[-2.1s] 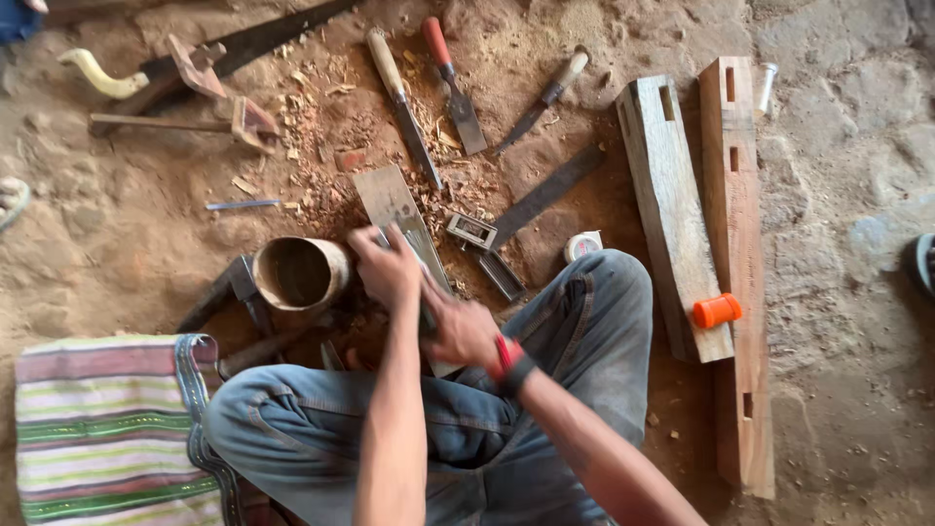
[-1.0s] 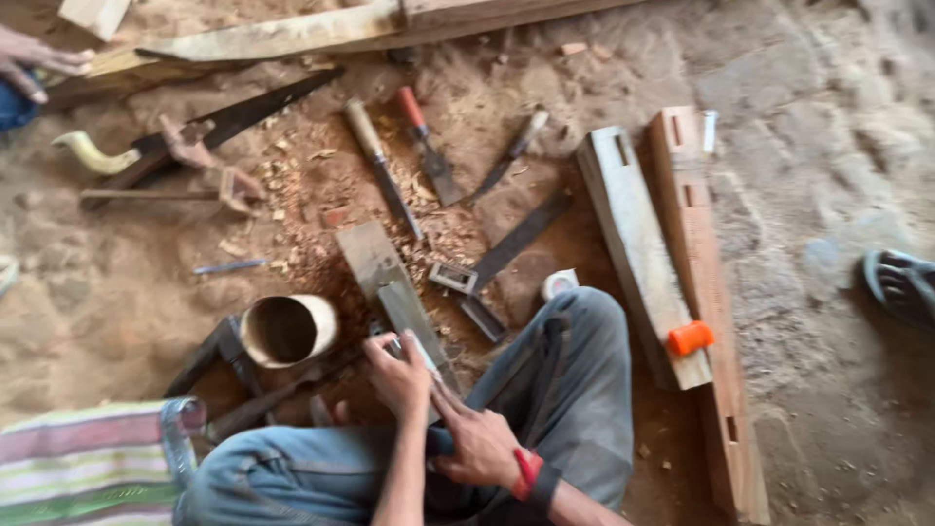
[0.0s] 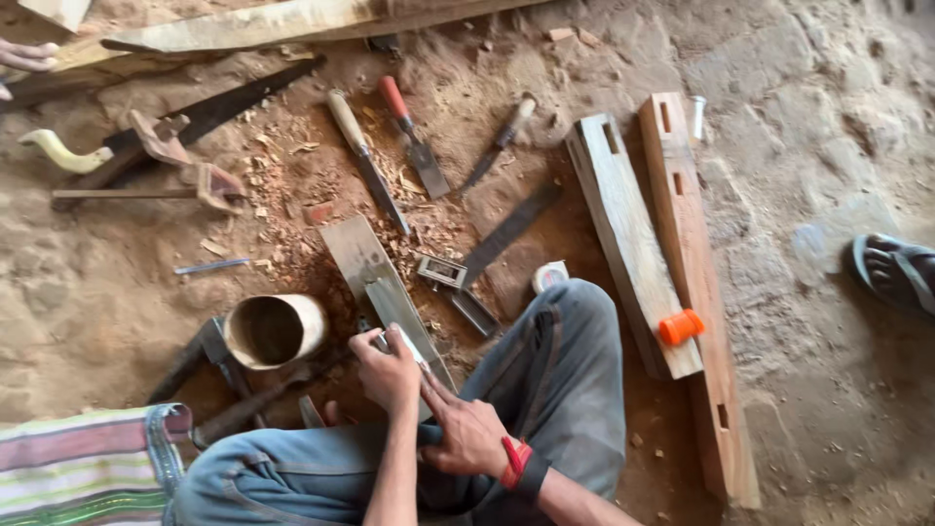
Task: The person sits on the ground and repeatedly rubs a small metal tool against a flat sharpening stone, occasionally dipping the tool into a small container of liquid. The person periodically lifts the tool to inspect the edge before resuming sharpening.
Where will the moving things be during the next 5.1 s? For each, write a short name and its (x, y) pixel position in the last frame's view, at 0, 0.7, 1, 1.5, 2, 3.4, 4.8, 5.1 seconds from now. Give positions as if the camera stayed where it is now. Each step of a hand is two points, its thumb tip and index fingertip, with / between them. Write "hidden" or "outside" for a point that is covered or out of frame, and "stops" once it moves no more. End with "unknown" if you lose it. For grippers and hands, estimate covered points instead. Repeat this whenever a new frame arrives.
small flat metal blade: (416, 357) (390, 309) (418, 363) (415, 361) (412, 358) (415, 357) (400, 326) (398, 322)
left hand: (391, 319)/(375, 327) (362, 275)/(348, 285) (391, 322)/(375, 330) (391, 319)/(375, 328) (383, 321)/(369, 329) (389, 318)/(371, 326) (375, 299)/(359, 310) (368, 291)/(355, 301)
right hand: (429, 447)/(421, 367) (404, 390)/(397, 318) (433, 452)/(418, 367) (429, 453)/(419, 367) (426, 448)/(415, 365) (436, 443)/(419, 362) (424, 414)/(409, 334) (420, 412)/(405, 335)

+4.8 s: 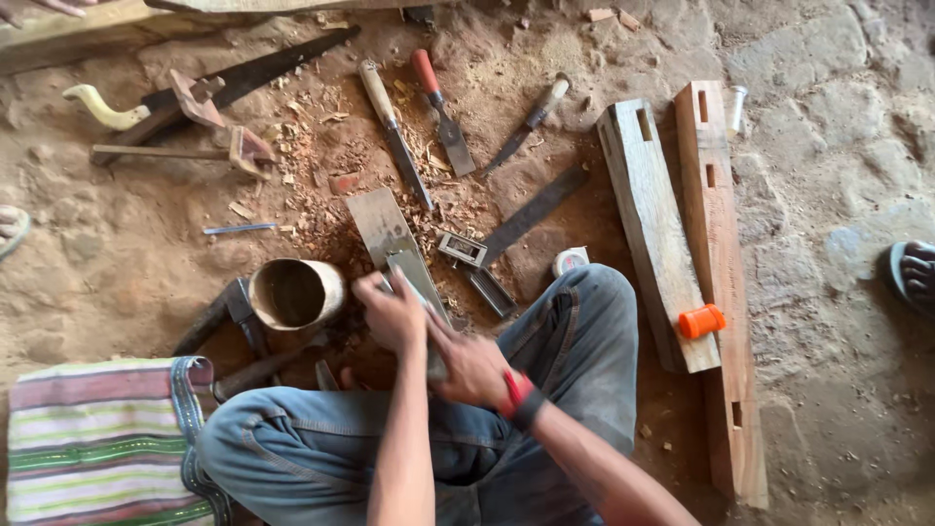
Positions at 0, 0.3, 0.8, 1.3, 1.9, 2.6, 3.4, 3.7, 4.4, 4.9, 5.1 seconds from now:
small flat metal blade: (419, 300) (417, 296) (420, 296) (411, 292) (403, 273) (434, 338) (408, 282) (409, 303) (396, 280) (400, 286) (423, 328)
left hand: (396, 272)/(379, 282) (390, 264)/(376, 272) (386, 258)/(371, 267) (385, 263)/(371, 274) (377, 250)/(363, 258) (407, 299)/(391, 308) (385, 256)/(369, 265) (389, 275)/(373, 287) (372, 249)/(356, 261) (376, 258)/(358, 269) (402, 295)/(383, 306)
right hand: (437, 387)/(428, 308) (433, 384)/(423, 309) (427, 368)/(415, 298) (426, 379)/(415, 305) (421, 365)/(411, 293) (448, 417)/(434, 340) (429, 373)/(419, 311) (432, 391)/(418, 321) (417, 345)/(402, 291) (424, 377)/(413, 304) (443, 416)/(436, 345)

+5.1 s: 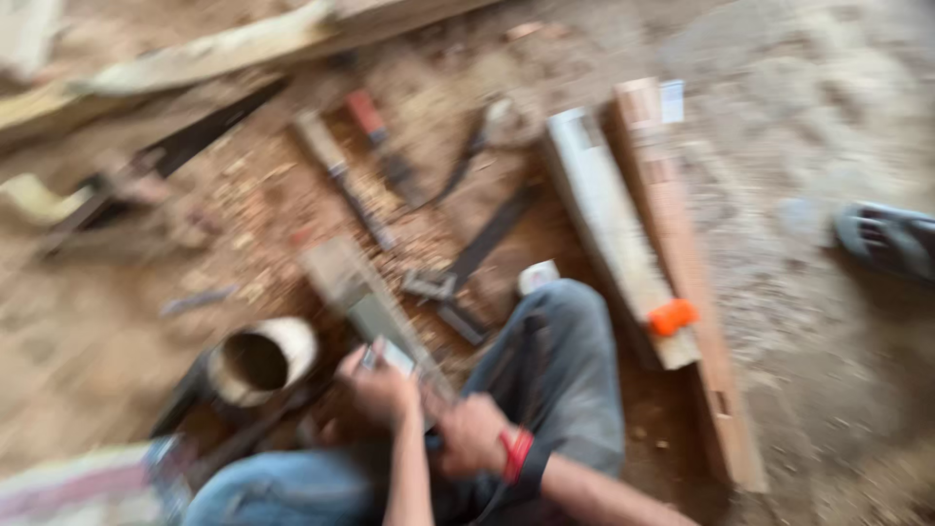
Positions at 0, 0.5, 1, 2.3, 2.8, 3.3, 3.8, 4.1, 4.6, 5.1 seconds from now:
small flat metal blade: (402, 367) (407, 368) (397, 365) (405, 363) (403, 365) (407, 369) (405, 370) (367, 315) (380, 321) (381, 324)
left hand: (376, 337)/(359, 351) (377, 335)/(363, 347) (369, 335)/(352, 347) (374, 325)/(356, 337) (377, 334)/(361, 346) (378, 332)/(365, 346) (376, 336)/(358, 348) (345, 296)/(332, 308) (351, 300)/(338, 314) (349, 299)/(339, 312)
right hand: (435, 454)/(417, 382) (436, 451)/(413, 378) (425, 446)/(398, 371) (430, 408)/(399, 363) (437, 411)/(404, 372) (440, 433)/(411, 376) (437, 419)/(409, 373) (404, 370)/(375, 330) (417, 406)/(392, 341) (408, 410)/(385, 339)

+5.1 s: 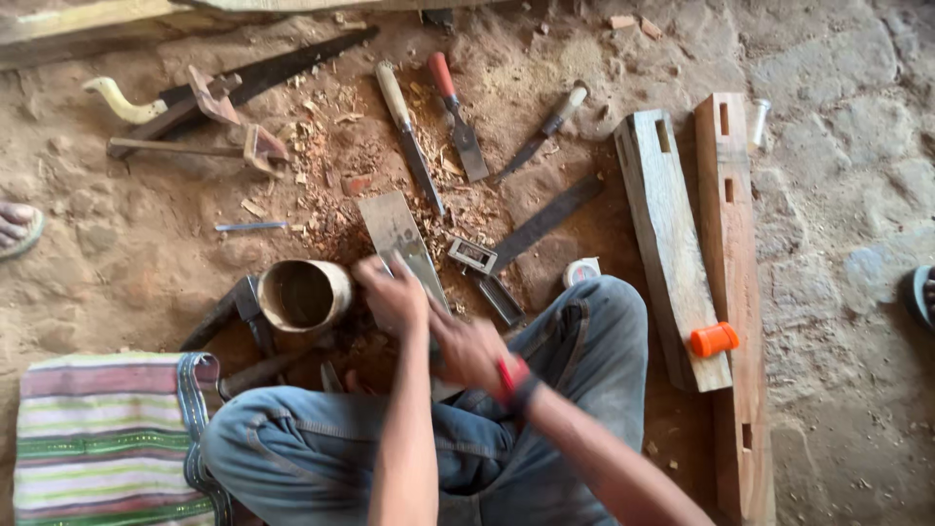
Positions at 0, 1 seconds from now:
small flat metal blade: (421, 286) (403, 267)
left hand: (394, 256)/(381, 267) (375, 225)/(355, 234)
right hand: (431, 375)/(423, 302) (441, 339)/(436, 275)

